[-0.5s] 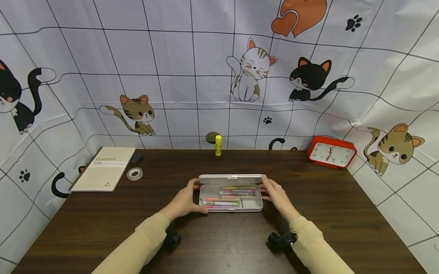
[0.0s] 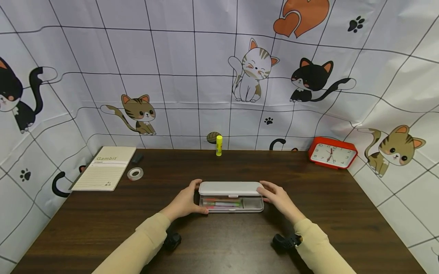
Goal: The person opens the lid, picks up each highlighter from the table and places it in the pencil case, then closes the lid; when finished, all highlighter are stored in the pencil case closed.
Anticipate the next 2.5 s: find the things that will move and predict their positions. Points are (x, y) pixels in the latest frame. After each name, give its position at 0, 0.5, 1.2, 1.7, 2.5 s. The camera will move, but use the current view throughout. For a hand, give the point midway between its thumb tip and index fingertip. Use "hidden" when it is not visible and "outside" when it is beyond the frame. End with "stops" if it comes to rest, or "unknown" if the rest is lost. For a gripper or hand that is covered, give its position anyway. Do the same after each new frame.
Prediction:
right hand: (256, 184) (256, 190) (257, 194) stops

